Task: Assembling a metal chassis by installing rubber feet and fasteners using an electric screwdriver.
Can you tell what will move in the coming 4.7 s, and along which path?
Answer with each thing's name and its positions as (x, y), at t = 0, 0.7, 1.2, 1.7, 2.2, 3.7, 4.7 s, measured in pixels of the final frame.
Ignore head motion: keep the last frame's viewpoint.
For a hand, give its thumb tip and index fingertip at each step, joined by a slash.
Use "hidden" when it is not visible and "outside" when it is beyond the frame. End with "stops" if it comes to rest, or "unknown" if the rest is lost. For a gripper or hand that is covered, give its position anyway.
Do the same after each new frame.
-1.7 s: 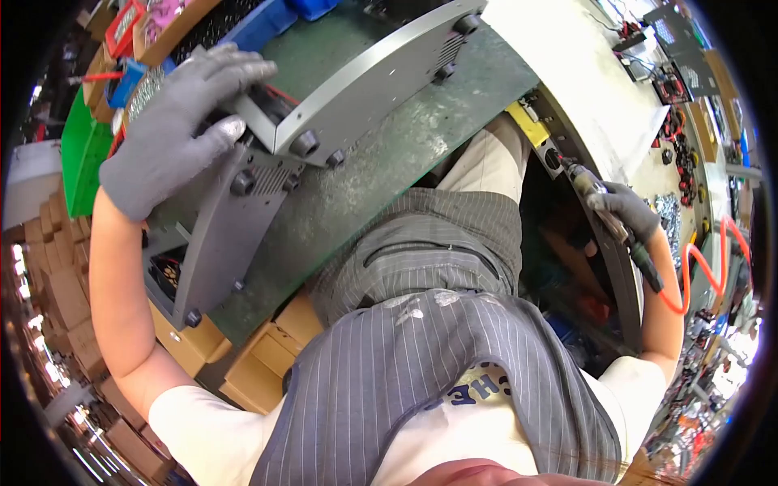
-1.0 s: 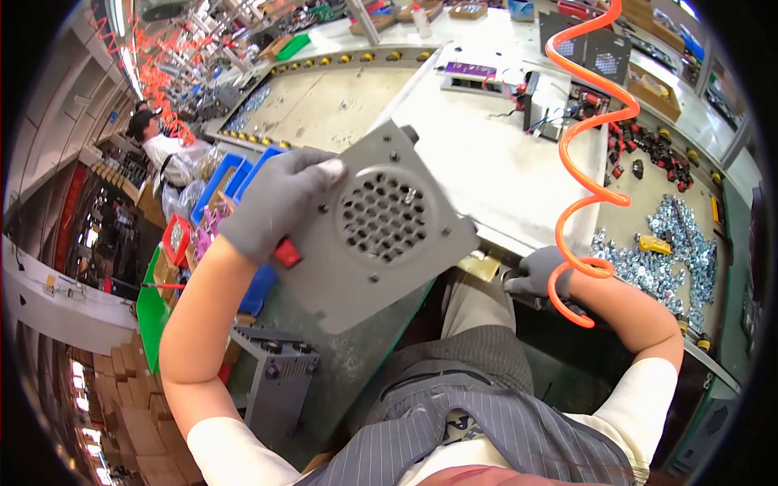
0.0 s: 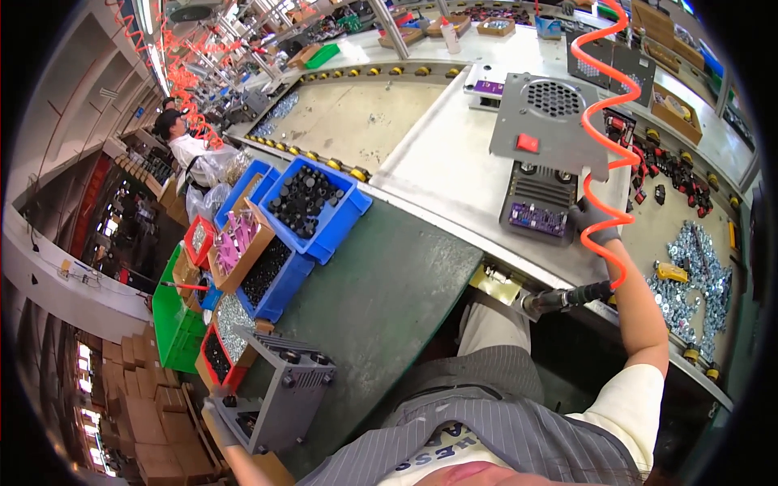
assembled gray chassis with fan grille and red switch: (545, 152) (545, 152) (545, 152) (551, 150) (482, 131) hidden hidden
assembled gray chassis with fan grille and red switch: (277, 391) (374, 306) (398, 171) (451, 123) (451, 123) hidden hidden
white conveyor pallet: (492, 170) (492, 170) (492, 170) (514, 184) (457, 166) hidden hidden
left hand: (208, 400)/(218, 387) (374, 409)/(369, 388) (309, 122)/(323, 121) (409, 161)/(411, 157) (405, 240)/(397, 223) (390, 239)/(388, 224) (375, 235)/(374, 222)
right hand: (574, 212)/(581, 209) (582, 203)/(590, 213) (573, 207)/(583, 212) (608, 259)/(614, 260) (558, 221)/(564, 233) (627, 267)/(618, 251) (733, 354)/(738, 354)

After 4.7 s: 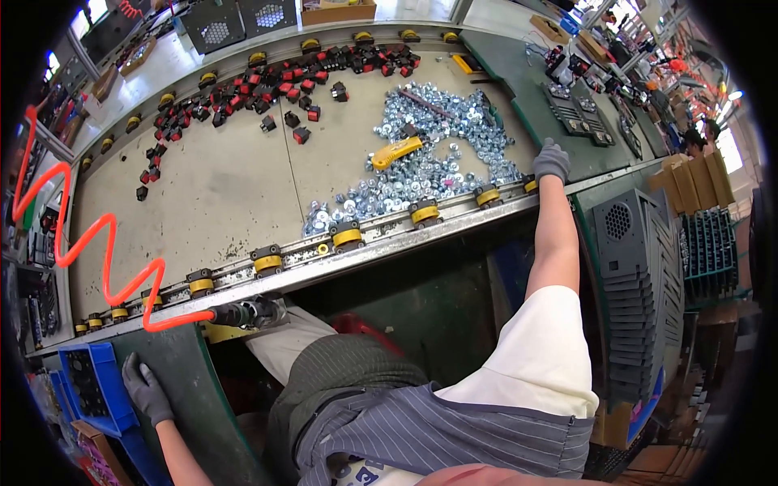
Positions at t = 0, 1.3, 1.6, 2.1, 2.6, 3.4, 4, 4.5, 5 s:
dark green conveyor pallet: (553, 103) (358, 166) (291, 157) (223, 179) (177, 199) (174, 204) (196, 202) stops
pink-sleeved metal strip: hidden hidden hidden hidden hidden (141, 417) (163, 405) (110, 332) hidden
pink-sleeved metal strip: hidden hidden hidden hidden hidden (138, 404) (155, 402) hidden hidden
left hand: (142, 367)/(133, 357) (144, 361)/(143, 355) (144, 360)/(142, 353) (148, 407)/(139, 399) (99, 451)/(97, 453) (151, 420)/(148, 414) (181, 408)/(167, 406) (120, 344)/(117, 334) (123, 225)/(126, 221)
right hand: (546, 150)/(551, 145) (299, 204)/(306, 195) (436, 116)/(435, 112) (367, 147)/(364, 133) (289, 166)/(284, 150) (233, 177)/(229, 162) (309, 154)/(296, 143) (208, 187)/(201, 190) (184, 180)/(182, 175)

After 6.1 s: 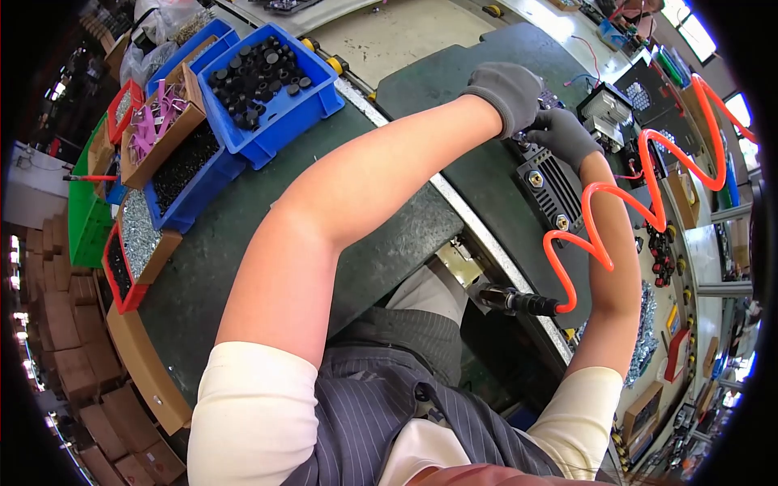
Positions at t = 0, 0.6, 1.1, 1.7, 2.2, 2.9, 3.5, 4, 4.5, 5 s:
pink-sleeved metal strip: hidden hidden (307, 189) (548, 199) hidden hidden hidden hidden hidden (593, 210)
left hand: (532, 103)/(527, 92) (338, 145)/(336, 119) (293, 206)/(284, 191) (558, 185)/(555, 173) (577, 197)/(574, 183) (583, 195)/(571, 182) (574, 189)/(573, 179) (409, 148)/(407, 130) (406, 144)/(405, 128) (397, 146)/(397, 129)
right hand: (525, 132)/(525, 126) (534, 125)/(547, 132) (611, 209)/(604, 194) (593, 236)/(590, 220) (573, 223)/(567, 214) (570, 222)/(568, 214) (579, 211)/(585, 207) (562, 215)/(576, 220) (525, 132)/(537, 137) (651, 253)/(655, 251)

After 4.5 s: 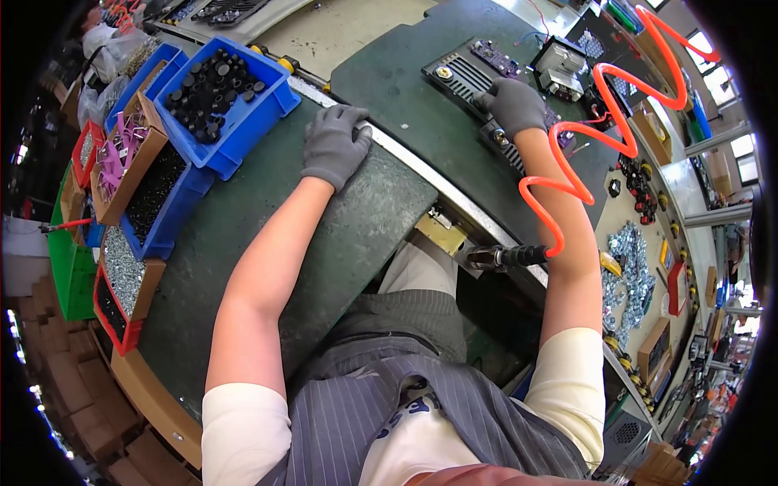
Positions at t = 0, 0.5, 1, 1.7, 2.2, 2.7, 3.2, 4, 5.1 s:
black and red switch: hidden (622, 186) (606, 183) (573, 218) stops
bare gray vented metal chassis: hidden hidden hidden hidden (616, 427) (619, 432) (632, 405) (672, 325) (282, 302)
bare gray vented metal chassis: hidden hidden hidden hidden hidden hidden (630, 410) (667, 334) (322, 243)
left hand: (369, 128)/(365, 112) (360, 131)/(357, 115) (352, 135)/(350, 118) (335, 118)/(328, 93) (334, 107)/(326, 87) (320, 113)/(315, 92) (328, 120)/(321, 99) (335, 131)/(332, 117) (261, 328)/(268, 304)
right hand: (483, 95)/(497, 98) (632, 192)/(634, 189) (606, 194)/(610, 180) (584, 249)/(608, 214) (638, 426)/(646, 429) (638, 424)/(650, 431) (649, 400)/(656, 404) (624, 416)/(651, 401) (424, 195)/(423, 181)

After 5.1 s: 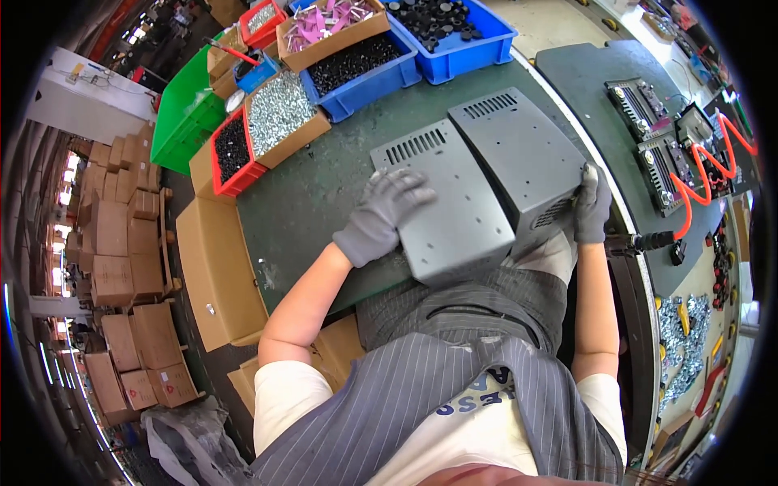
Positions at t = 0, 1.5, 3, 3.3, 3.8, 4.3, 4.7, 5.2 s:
handful of black rubber feet: hidden hidden hidden (439, 41) (453, 40) (459, 94) (469, 168) (487, 163)
left hand: (411, 214)/(433, 195) (379, 167)/(378, 142) (381, 157)/(379, 141) (381, 157)/(379, 141) (382, 157)/(381, 140) (379, 149)/(376, 133) (465, 187)/(461, 119) (461, 213)/(469, 165)
right hand: (593, 168)/(588, 163) (500, 31)/(509, 35) (439, 50)/(438, 22) (443, 44)/(435, 28) (452, 36)/(446, 33) (460, 103)/(451, 94) (481, 184)/(465, 147) (493, 196)/(503, 133)

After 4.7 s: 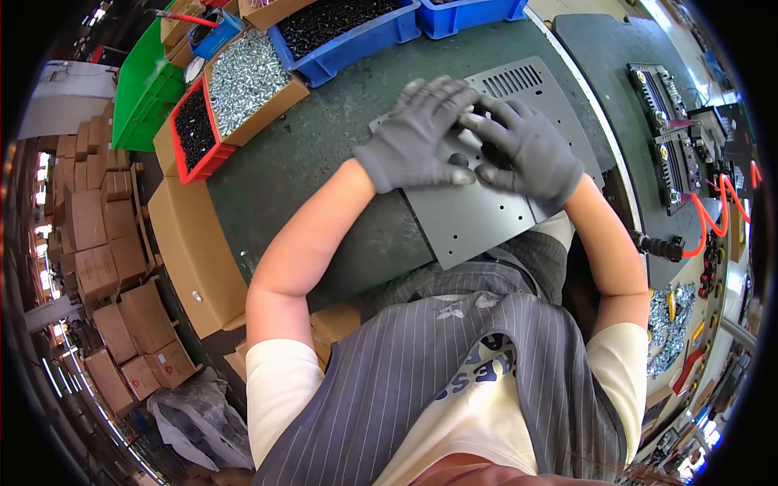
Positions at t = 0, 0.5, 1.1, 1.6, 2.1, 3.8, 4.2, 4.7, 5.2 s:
power screwdriver with orange coiled hose: (659, 247) (659, 247) (659, 247) (632, 239) (628, 240) (574, 212) (585, 231) (610, 155) (597, 75)
handful of black rubber feet: (477, 146) (498, 141) (484, 143) stops
handful of silver screws: hidden hidden hidden hidden (224, 76) (429, 221) (441, 232) (419, 118) (440, 96)
left hand: (472, 168)/(470, 88) (466, 197)/(478, 143) (234, 94)/(226, 79) (261, 74)/(253, 65) (214, 54)/(221, 59) (421, 180)/(451, 184) (439, 190)/(467, 199) (447, 116)/(445, 106) (454, 101)/(447, 85)
right hand: (489, 165)/(473, 121) (501, 180)/(518, 108) (603, 261)/(604, 268) (624, 247)/(631, 236) (623, 246)/(631, 228) (581, 243)/(627, 196) (615, 246)/(644, 207) (640, 125)/(646, 83) (579, 61)/(585, 26)

